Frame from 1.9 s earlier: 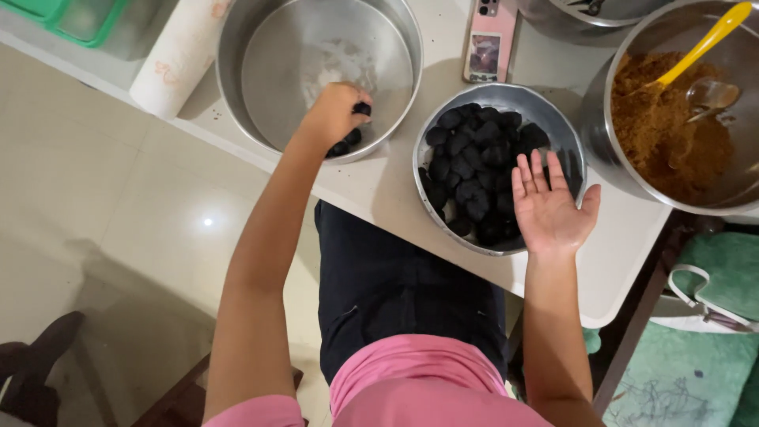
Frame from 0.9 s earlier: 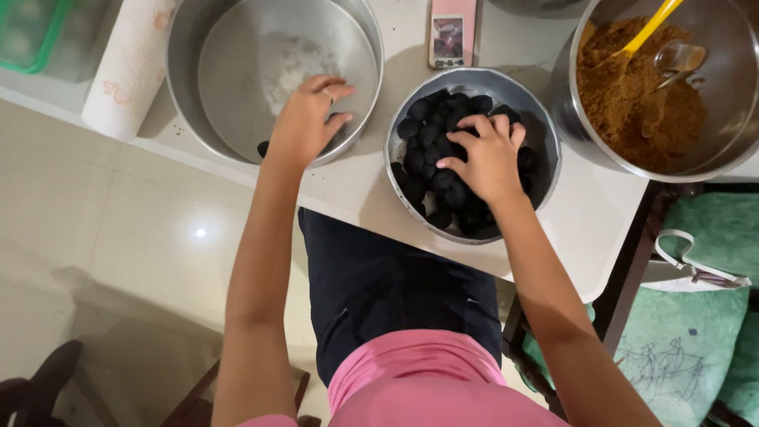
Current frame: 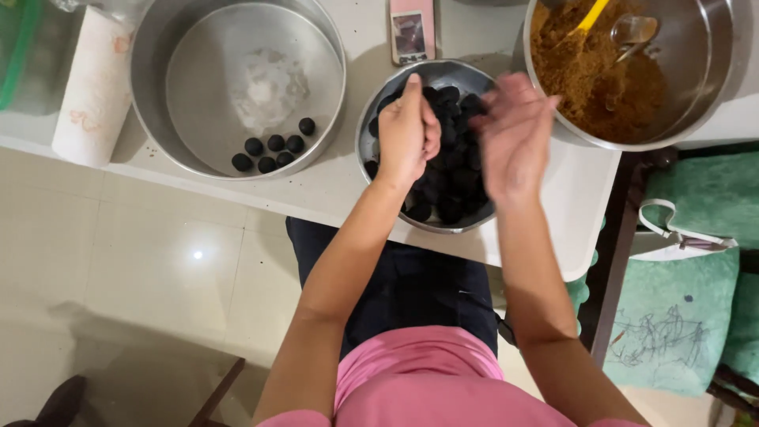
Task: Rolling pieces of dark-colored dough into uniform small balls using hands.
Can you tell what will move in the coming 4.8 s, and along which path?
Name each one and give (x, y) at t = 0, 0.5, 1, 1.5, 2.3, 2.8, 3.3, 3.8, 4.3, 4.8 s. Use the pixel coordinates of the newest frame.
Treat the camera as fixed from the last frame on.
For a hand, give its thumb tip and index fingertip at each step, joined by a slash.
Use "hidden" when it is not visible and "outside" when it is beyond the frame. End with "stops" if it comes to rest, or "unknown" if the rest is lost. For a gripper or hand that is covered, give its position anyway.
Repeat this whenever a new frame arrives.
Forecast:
small black dough ball: (458, 136) (465, 152) hidden hidden hidden hidden hidden (461, 154) hidden hidden
left hand: (409, 82)/(423, 120) (439, 98)/(449, 44) (505, 181)/(504, 107) (528, 168)/(528, 84) (530, 174)/(533, 83) (541, 215)/(582, 142) (531, 225)/(571, 144) (447, 97)/(439, 35) (517, 164)/(528, 100) (540, 205)/(576, 127)
right hand: (551, 107)/(520, 79) (481, 118)/(446, 102) (513, 129)/(459, 91) (473, 129)/(411, 109) (481, 122)/(422, 98) (485, 112)/(419, 96) (486, 116)/(424, 92) (515, 92)/(423, 77) (492, 118)/(437, 89) (472, 106)/(403, 102)

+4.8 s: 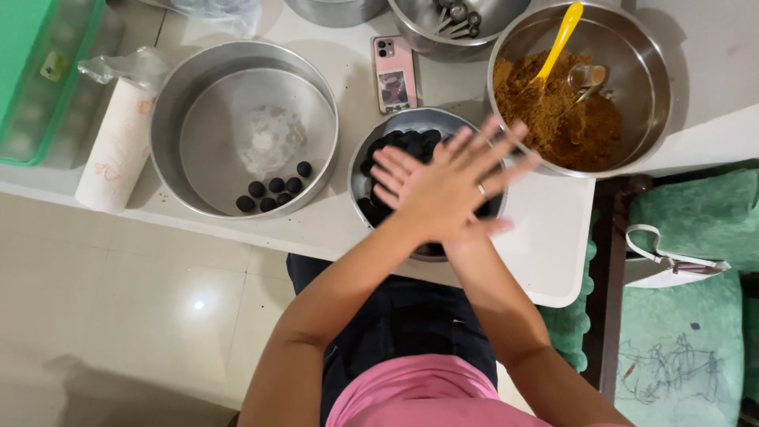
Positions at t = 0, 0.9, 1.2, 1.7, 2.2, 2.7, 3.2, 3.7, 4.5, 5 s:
left hand: (516, 226)/(537, 156) (466, 152)/(466, 114) (449, 145)/(447, 104) (457, 142)/(438, 86) (515, 225)/(525, 149) (496, 254)/(512, 163) (518, 250)/(528, 161) (498, 218)/(517, 142) (486, 191)/(501, 134) (497, 212)/(490, 124)
right hand: (450, 143)/(390, 142) (477, 138)/(467, 120) (468, 126)/(427, 113) (444, 148)/(412, 128) (475, 151)/(411, 146) (468, 149)/(398, 133) (463, 150)/(411, 139) (470, 140)/(399, 136) (503, 178)/(474, 113) (448, 153)/(398, 144)

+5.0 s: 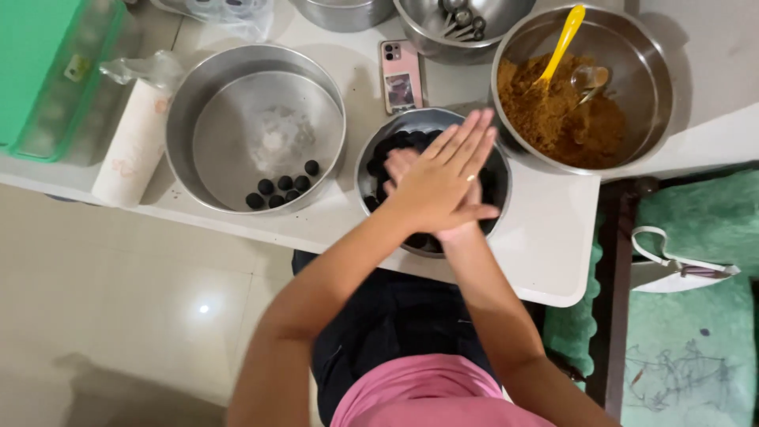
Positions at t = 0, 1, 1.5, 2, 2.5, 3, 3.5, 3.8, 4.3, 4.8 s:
left hand: (496, 215)/(488, 129) (496, 276)/(526, 199) (480, 192)/(504, 127) (520, 200)/(539, 125) (518, 206)/(524, 133) (504, 192)/(511, 115) (535, 245)/(550, 171) (533, 268)/(561, 196) (517, 210)/(533, 133) (512, 188)/(507, 123)
right hand: (449, 160)/(400, 150) (457, 163)/(413, 150) (491, 152)/(435, 123) (451, 159)/(405, 148) (474, 154)/(434, 131) (497, 162)/(425, 143) (509, 178)/(436, 137) (499, 168)/(426, 146) (510, 182)/(431, 159) (504, 156)/(468, 122)

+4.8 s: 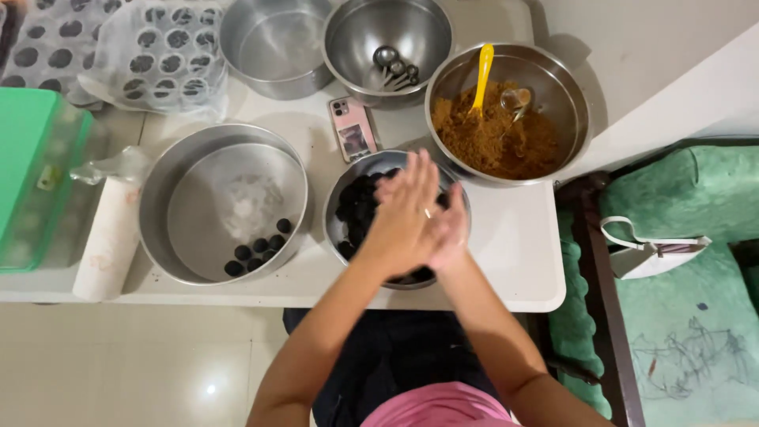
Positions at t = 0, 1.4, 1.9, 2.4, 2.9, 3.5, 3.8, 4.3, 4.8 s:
left hand: (454, 219)/(435, 163) (454, 262)/(459, 198) (451, 227)/(437, 162) (493, 266)/(494, 188) (453, 243)/(455, 193) (373, 182)/(377, 134) (459, 242)/(438, 178) (475, 247)/(458, 180) (440, 260)/(447, 206)
right hand: (443, 191)/(410, 166) (464, 182)/(406, 169) (451, 193)/(413, 159) (432, 185)/(369, 188) (449, 191)/(412, 162) (442, 187)/(366, 185) (429, 197)/(375, 183) (426, 203)/(362, 206) (424, 208)/(372, 185)

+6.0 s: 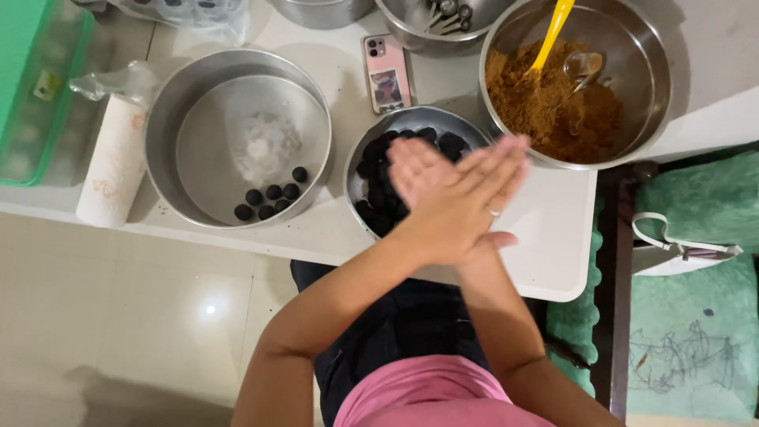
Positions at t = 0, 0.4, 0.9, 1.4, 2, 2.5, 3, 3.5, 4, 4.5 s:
small black dough ball: hidden hidden (422, 164) (428, 181) hidden hidden hidden hidden hidden hidden
left hand: (516, 243)/(527, 162) (509, 204)/(511, 118) (415, 139)/(415, 67) (411, 144)/(442, 92) (504, 244)/(529, 168) (487, 184)/(479, 104) (493, 181)/(495, 115) (513, 273)/(552, 194) (473, 239)/(489, 127) (477, 314)/(497, 219)
right hand: (459, 152)/(417, 133) (465, 156)/(405, 139) (510, 134)/(416, 127) (464, 145)/(399, 137) (482, 138)/(415, 127) (498, 183)/(396, 147) (471, 154)/(404, 137) (472, 162)/(415, 129) (501, 151)/(460, 110) (494, 151)/(408, 144)

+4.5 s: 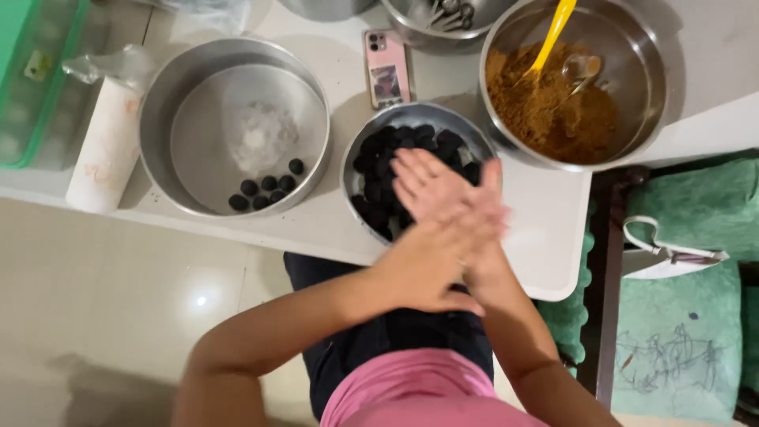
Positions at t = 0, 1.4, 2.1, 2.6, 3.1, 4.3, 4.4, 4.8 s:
small black dough ball: hidden hidden hidden (282, 147) (291, 160) (280, 169) stops
black dough piece: hidden hidden hidden hidden hidden (442, 160) (432, 169) (397, 199)
left hand: (479, 317)/(502, 222) (509, 237)/(523, 162) (450, 228)/(465, 202) (293, 162)/(291, 132) (283, 162)/(293, 151) (367, 181)/(366, 156) (382, 169)/(384, 141) (373, 159)/(396, 184)
right hand: (500, 155)/(413, 146) (433, 201)/(387, 193) (490, 164)/(416, 155) (555, 170)/(494, 149) (550, 172)/(500, 155) (434, 175)/(436, 160) (431, 177)/(440, 163) (411, 222)/(423, 194)

